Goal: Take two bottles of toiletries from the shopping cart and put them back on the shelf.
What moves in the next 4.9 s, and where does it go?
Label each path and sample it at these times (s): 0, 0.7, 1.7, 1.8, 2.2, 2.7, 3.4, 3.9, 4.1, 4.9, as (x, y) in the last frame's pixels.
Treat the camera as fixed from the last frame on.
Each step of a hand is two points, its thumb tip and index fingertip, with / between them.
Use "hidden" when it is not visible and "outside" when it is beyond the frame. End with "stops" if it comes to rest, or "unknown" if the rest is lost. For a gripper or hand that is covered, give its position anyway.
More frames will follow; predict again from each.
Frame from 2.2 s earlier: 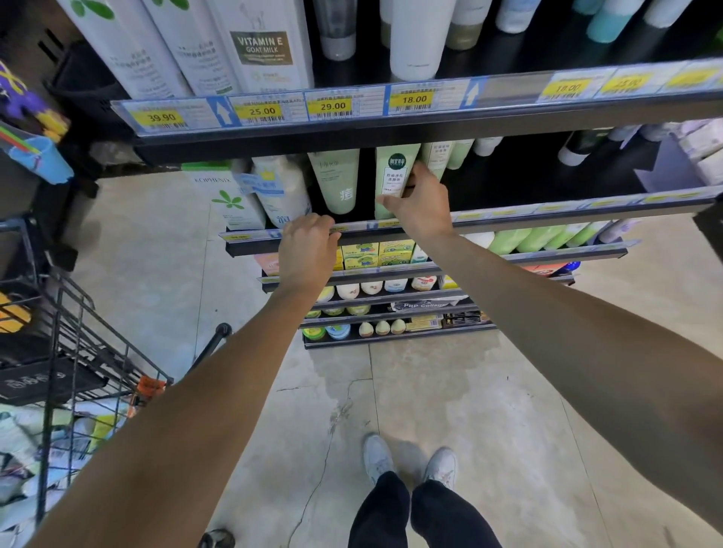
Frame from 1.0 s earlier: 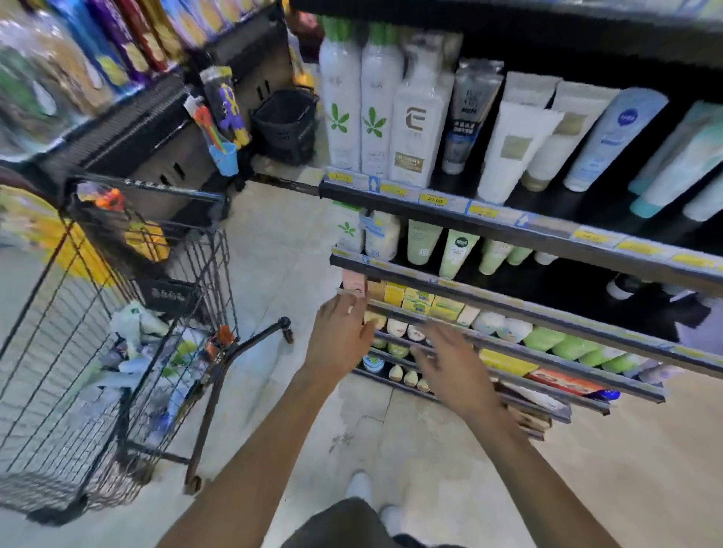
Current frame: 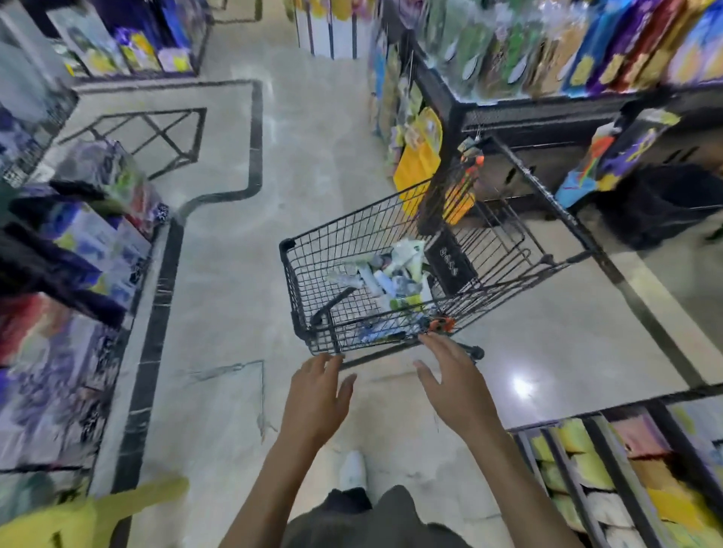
pale mint and white tube: hidden (367, 281) (367, 281) (367, 281) (365, 278) (370, 279) (389, 205) (431, 201) (451, 231) (669, 507)
yellow tube with green cap: hidden (407, 302) (407, 302) (407, 302) (405, 302) (403, 291) (433, 211) (483, 234) (505, 271) outside
left hand: (351, 375)/(341, 358) (376, 273)/(366, 266) (375, 276)/(371, 283) (373, 280)/(369, 280) (376, 284)/(372, 288) (380, 285)/(376, 292) (397, 215)/(392, 220) (425, 221)/(430, 215) (442, 253)/(452, 241) (646, 513)/(672, 516)
right hand: (418, 360)/(421, 337) (426, 264)/(424, 256) (399, 290)/(399, 296) (397, 295)/(396, 297) (391, 301)/(392, 308) (396, 289)/(395, 293) (422, 216)/(428, 208) (471, 226)/(478, 221) (489, 260)/(500, 258) outside

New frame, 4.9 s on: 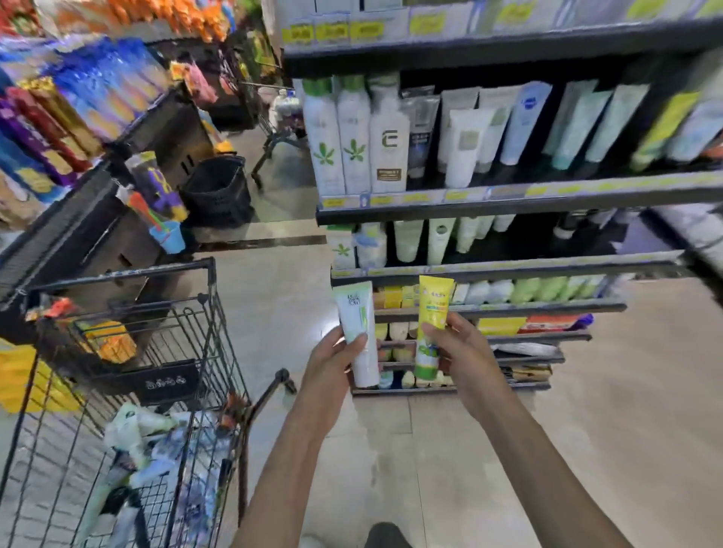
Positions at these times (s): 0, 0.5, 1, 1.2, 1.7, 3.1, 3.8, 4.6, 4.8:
pale mint and white tube: (358, 329) (484, 320) (537, 260) (555, 241) (634, 157) (635, 125) (642, 126) stops
yellow tube with green cap: (432, 324) (559, 325) (616, 274) (629, 253) (674, 220) outside outside (696, 136) (702, 134)
left hand: (363, 341)/(367, 326) (489, 336)/(482, 318) (544, 278)/(533, 262) (563, 259)/(548, 246) (632, 183)/(621, 167) (631, 146)/(617, 134) (619, 189)/(601, 189) (611, 191)/(597, 190) (618, 189)/(601, 182)
right hand: (422, 328)/(421, 319) (547, 326)/(542, 317) (605, 275)/(599, 269) (618, 255)/(613, 250) (663, 220)/(654, 218) (716, 215)/(704, 211) (713, 120)/(718, 115) (669, 149)/(687, 143) (681, 153)/(698, 139)

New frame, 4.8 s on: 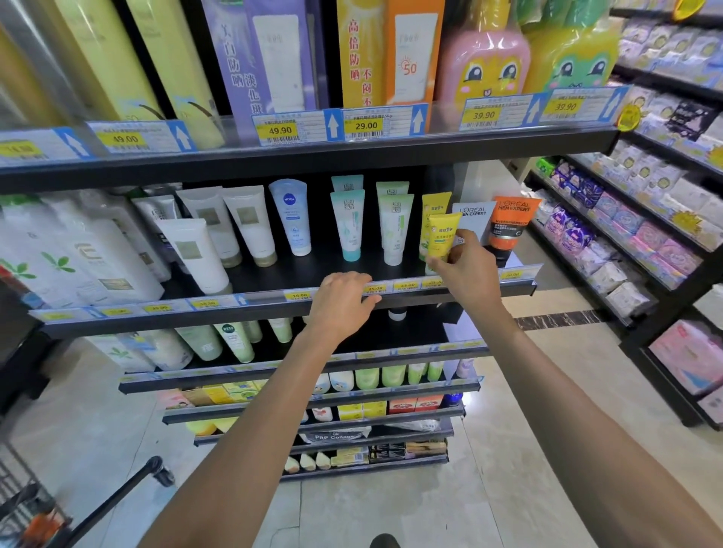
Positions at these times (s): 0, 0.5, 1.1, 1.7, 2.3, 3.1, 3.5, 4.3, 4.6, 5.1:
left hand: (377, 294)/(368, 283) (313, 419)/(296, 403) outside outside outside outside outside outside outside outside
right hand: (428, 258)/(448, 242) (361, 422)/(356, 395) outside outside outside outside outside outside outside outside

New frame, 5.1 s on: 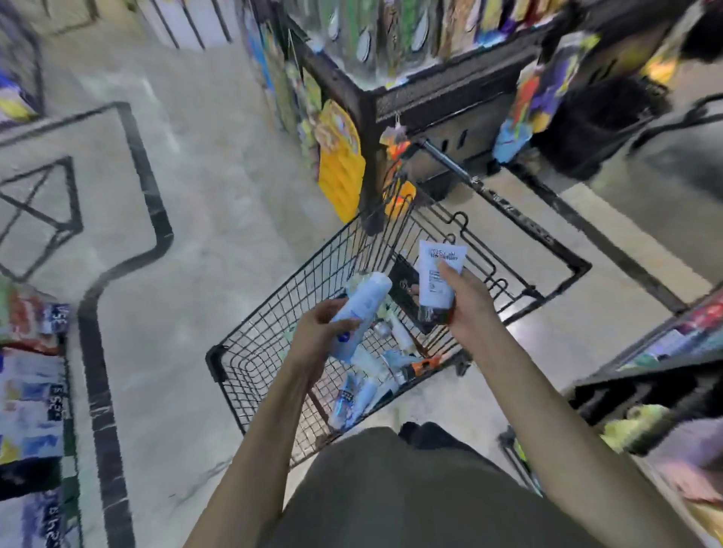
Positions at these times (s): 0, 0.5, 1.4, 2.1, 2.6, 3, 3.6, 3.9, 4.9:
light blue Nivea tube: (359, 314) (417, 379) outside hidden hidden hidden hidden hidden hidden
pale blue L'Oreal tube with dark cap: (438, 280) (549, 420) outside hidden hidden hidden hidden hidden hidden
left hand: (360, 327)/(354, 312) (412, 379)/(404, 362) outside unknown
right hand: (437, 267)/(432, 260) (539, 416)/(545, 389) outside unknown

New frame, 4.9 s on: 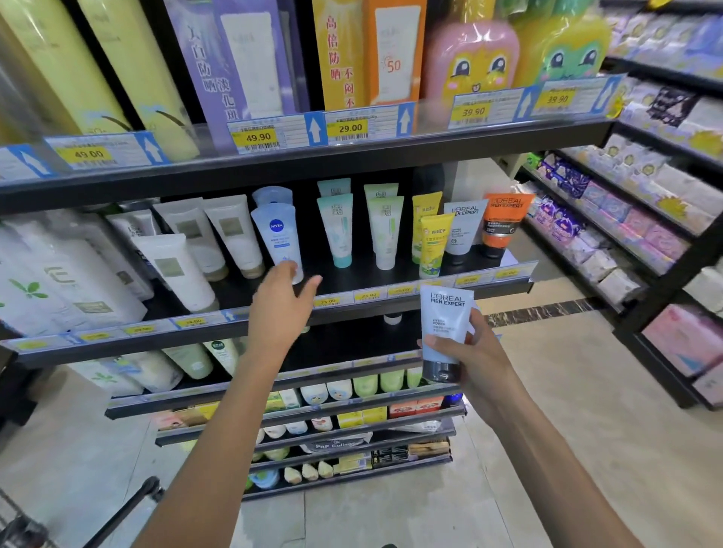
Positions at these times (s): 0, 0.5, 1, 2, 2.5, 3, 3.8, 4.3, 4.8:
pale blue L'Oreal tube with dark cap: (445, 330) (493, 238) (476, 231) (473, 241) stops
left hand: (315, 275)/(296, 267) (354, 313)/(338, 294) (355, 313)/(338, 293) (339, 338)/(321, 315) outside outside outside outside outside
right hand: (425, 342)/(441, 309) (470, 252)/(497, 222) (460, 247)/(485, 218) (434, 353)/(429, 333) outside outside outside outside outside

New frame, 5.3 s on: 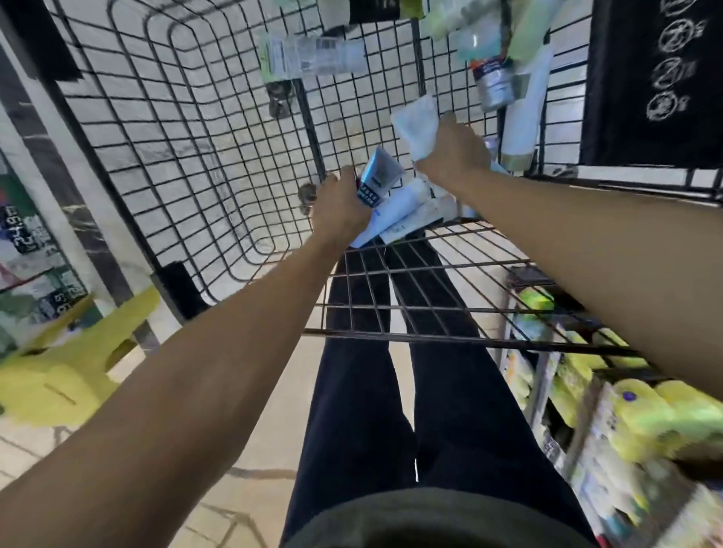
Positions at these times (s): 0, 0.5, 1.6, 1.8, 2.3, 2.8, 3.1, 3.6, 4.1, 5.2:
silver and blue men's face wash tube: (376, 180) (365, 160) hidden hidden outside outside outside outside hidden outside
plain white tube: (418, 129) (502, 149) hidden outside outside outside outside outside outside outside
left hand: (364, 208)/(349, 189) (376, 212)/(344, 164) unknown
right hand: (417, 166)/(443, 134) (471, 173)/(512, 130) unknown

